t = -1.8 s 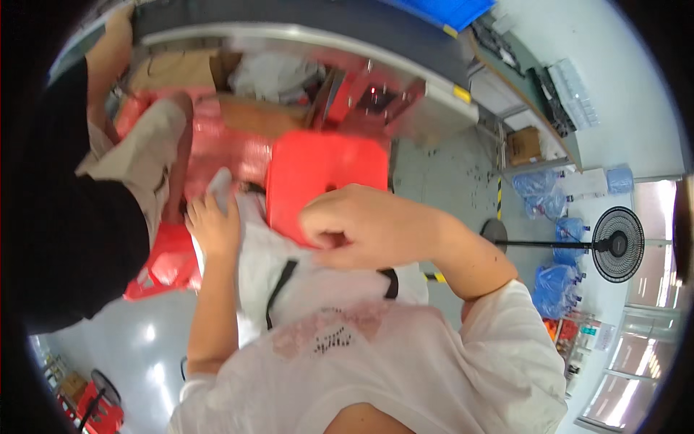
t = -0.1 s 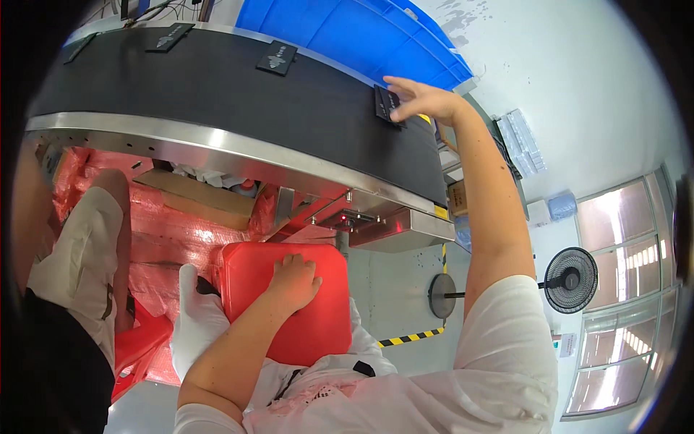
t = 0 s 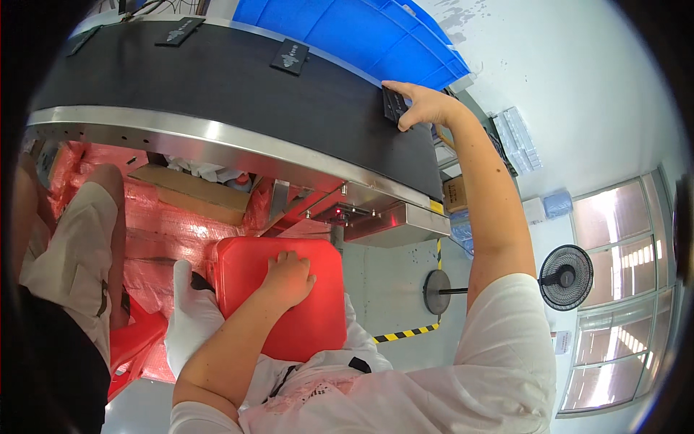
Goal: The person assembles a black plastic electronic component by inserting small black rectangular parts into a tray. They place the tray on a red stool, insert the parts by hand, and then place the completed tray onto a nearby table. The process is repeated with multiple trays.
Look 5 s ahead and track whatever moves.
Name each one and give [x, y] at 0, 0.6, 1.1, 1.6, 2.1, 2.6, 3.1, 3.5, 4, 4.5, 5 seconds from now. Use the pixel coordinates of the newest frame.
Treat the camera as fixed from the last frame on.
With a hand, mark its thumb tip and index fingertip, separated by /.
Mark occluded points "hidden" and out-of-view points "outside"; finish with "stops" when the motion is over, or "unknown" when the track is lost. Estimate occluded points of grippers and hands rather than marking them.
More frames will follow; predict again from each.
stack of black rectangular parts: [395, 105] [361, 84] [393, 76] [371, 85] [346, 47] [340, 64] [341, 32] [329, 36] [340, 56] [402, 92] [381, 332]
left hand: [312, 279]/[302, 267] [313, 282]/[301, 270] [315, 282]/[304, 270] [313, 283]/[302, 268] [314, 281]/[303, 268] [310, 281]/[300, 267] [311, 278]/[300, 264] [312, 278]/[301, 264] [301, 284]/[300, 264] [309, 286]/[306, 269] [144, 379]/[165, 353]
right hand: [403, 127]/[384, 87] [370, 99]/[368, 59] [387, 93]/[391, 51] [366, 99]/[364, 63] [329, 57]/[353, 19] [336, 83]/[333, 44] [315, 47]/[336, 11] [302, 57]/[323, 16] [330, 76]/[328, 34] [389, 112]/[408, 68] [385, 349]/[372, 296]

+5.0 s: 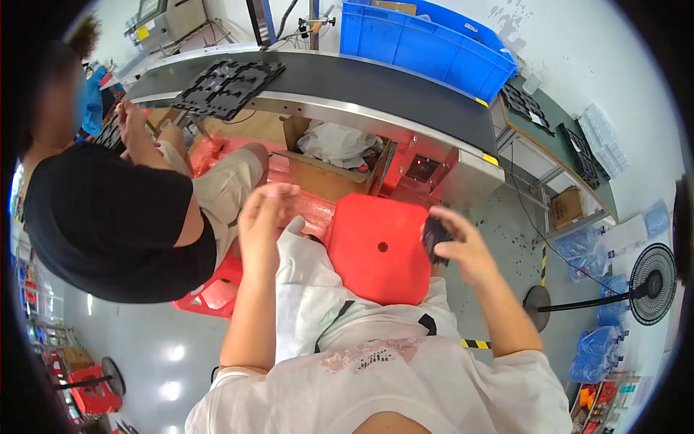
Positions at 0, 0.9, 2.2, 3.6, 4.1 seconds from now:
stack of black rectangular parts: [436, 239] [444, 282] [488, 271] [517, 114] [517, 114]
black plastic tray: [228, 88] [275, 95] [381, 253] stops
left hand: [268, 190]/[286, 191] [268, 109]/[269, 106] [345, 255]/[325, 236] [360, 241]/[351, 215] unknown
right hand: [436, 249]/[433, 212] [430, 292]/[440, 271] [480, 274]/[495, 263] [540, 175]/[543, 168] [568, 347]/[548, 317]

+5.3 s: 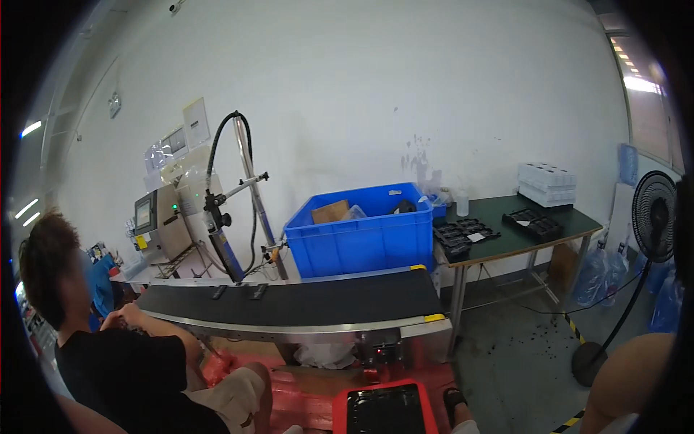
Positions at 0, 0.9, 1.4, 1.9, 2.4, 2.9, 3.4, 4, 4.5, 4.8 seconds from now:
black rectangular part with logo: [258, 292] [258, 292] [258, 292] [332, 281] [380, 382] [384, 398] stops
black rectangular part with logo: [219, 292] [219, 292] [219, 292] [317, 282] [335, 308] [367, 400] stops
black rectangular part with logo: hidden [233, 288] [233, 288] [233, 288] [233, 288] [233, 288] [233, 288] [233, 288] [437, 262] [483, 370]
black rectangular part with logo: hidden hidden hidden [253, 291] [253, 291] [253, 291] [253, 291] [253, 291] [253, 291] [361, 277]
left hand: [313, 395]/[303, 362] outside [275, 294]/[276, 284] [308, 280]/[310, 270] [328, 281]/[323, 276] [370, 398]/[371, 394] [374, 411]/[364, 393] [374, 411]/[369, 394] [344, 284]/[343, 269] [364, 288]/[360, 271]
right hand: [419, 385]/[424, 381] [524, 343]/[525, 323] [363, 289]/[365, 267] [371, 274]/[370, 259] [390, 392]/[384, 383] [386, 416]/[382, 400] [390, 430]/[386, 414] [380, 291]/[375, 277] [412, 266]/[413, 256] [427, 332]/[426, 324]

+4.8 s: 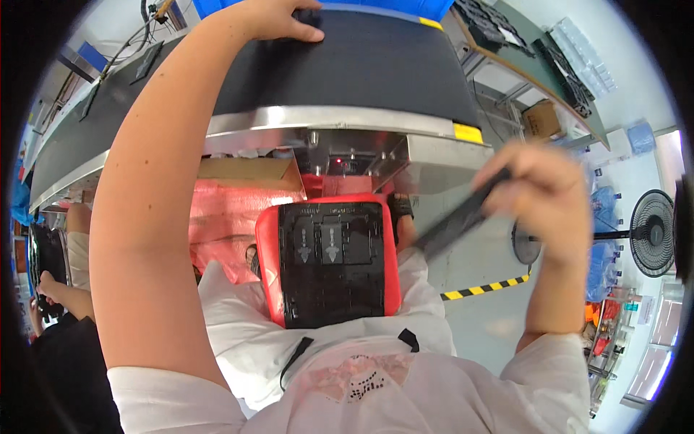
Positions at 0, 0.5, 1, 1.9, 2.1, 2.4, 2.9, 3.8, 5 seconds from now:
black plastic tray: hidden hidden [93, 155] [93, 155] [93, 155] [93, 155] [93, 155] [93, 155] [295, 282]
black rectangular part with logo: [461, 217] [349, 231] [359, 228] [355, 238] stops
black rectangular part with logo: [307, 17] [311, 253] [305, 295] [308, 300] stops
black rectangular part with logo: [146, 63] [146, 63] [146, 63] [146, 63] [407, 28] [444, 39] [362, 288] [363, 294] [363, 294]
black rectangular part with logo: [90, 101] [90, 101] [90, 101] [90, 101] [90, 101] [286, 19] [299, 125] [331, 287] hidden
left hand: [308, 39]/[303, 10] [318, 276]/[323, 213] [314, 316]/[317, 284] [322, 321]/[318, 282] [311, 259]/[314, 233] [286, 32]/outside [381, 48]/[351, 6] [333, 307]/[338, 286] [246, 323]/[246, 307]
right hand: [471, 193]/[465, 167] [370, 244]/[368, 248] [372, 240]/[371, 238] [392, 32]/outside [410, 39]/[406, 9] [466, 39]/[455, 16] [363, 285]/[355, 272] [383, 298]/[378, 284] [367, 314]/[370, 290]

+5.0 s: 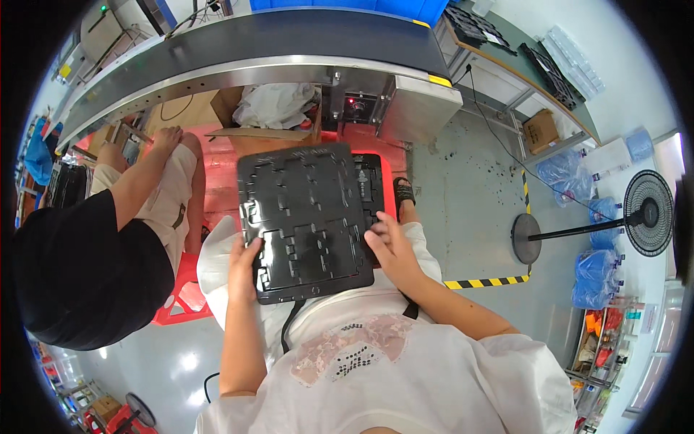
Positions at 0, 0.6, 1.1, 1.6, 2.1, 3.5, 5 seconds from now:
black plastic tray: [305, 222] [255, 199] [278, 203] [269, 199] [274, 198] [339, 216] [343, 216]
left hand: [256, 239]/[258, 228] [221, 226]/[237, 219] [235, 223]/[248, 217] [228, 224]/[243, 215] [229, 221]/[242, 214] [290, 213]/[285, 206] [267, 216]/[257, 218]
right hand: [368, 238]/[372, 222] [346, 286]/[347, 276] [385, 240]/[382, 240] [363, 240]/[364, 223] [373, 248]/[372, 265] [379, 234]/[385, 244] [468, 53]/[501, 48]

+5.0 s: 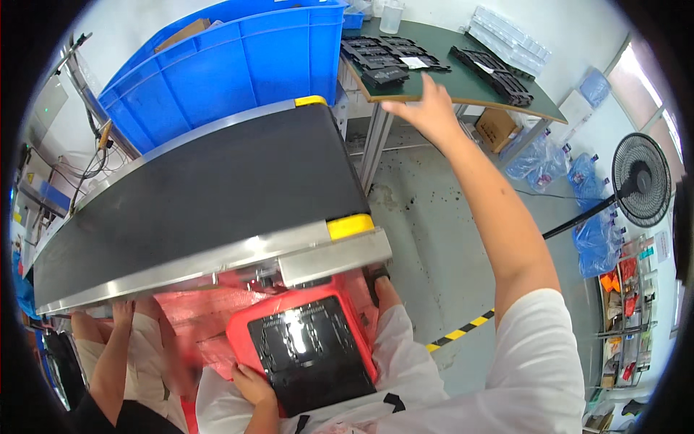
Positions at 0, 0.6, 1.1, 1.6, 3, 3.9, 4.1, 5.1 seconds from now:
stack of black rectangular parts: [385, 77] [384, 84] [325, 361] [289, 346] [334, 362] [321, 393] [300, 383] [305, 387]
black rectangular part with logo: hidden hidden hidden hidden hidden [356, 382] [340, 325] [334, 321]
left hand: [241, 366]/[234, 365] [243, 368]/[237, 368] [251, 356]/[237, 353] [275, 361]/[253, 346] [323, 350]/[327, 339] [316, 390]/[328, 382] [298, 380]/[308, 372] [299, 383]/[308, 374]
right hand: [386, 109]/[427, 76] [380, 97]/[399, 89] [340, 370]/[316, 326] [309, 354]/[279, 322] [337, 373]/[329, 334] [359, 365]/[362, 367] [358, 329]/[358, 328] [343, 335]/[334, 319]

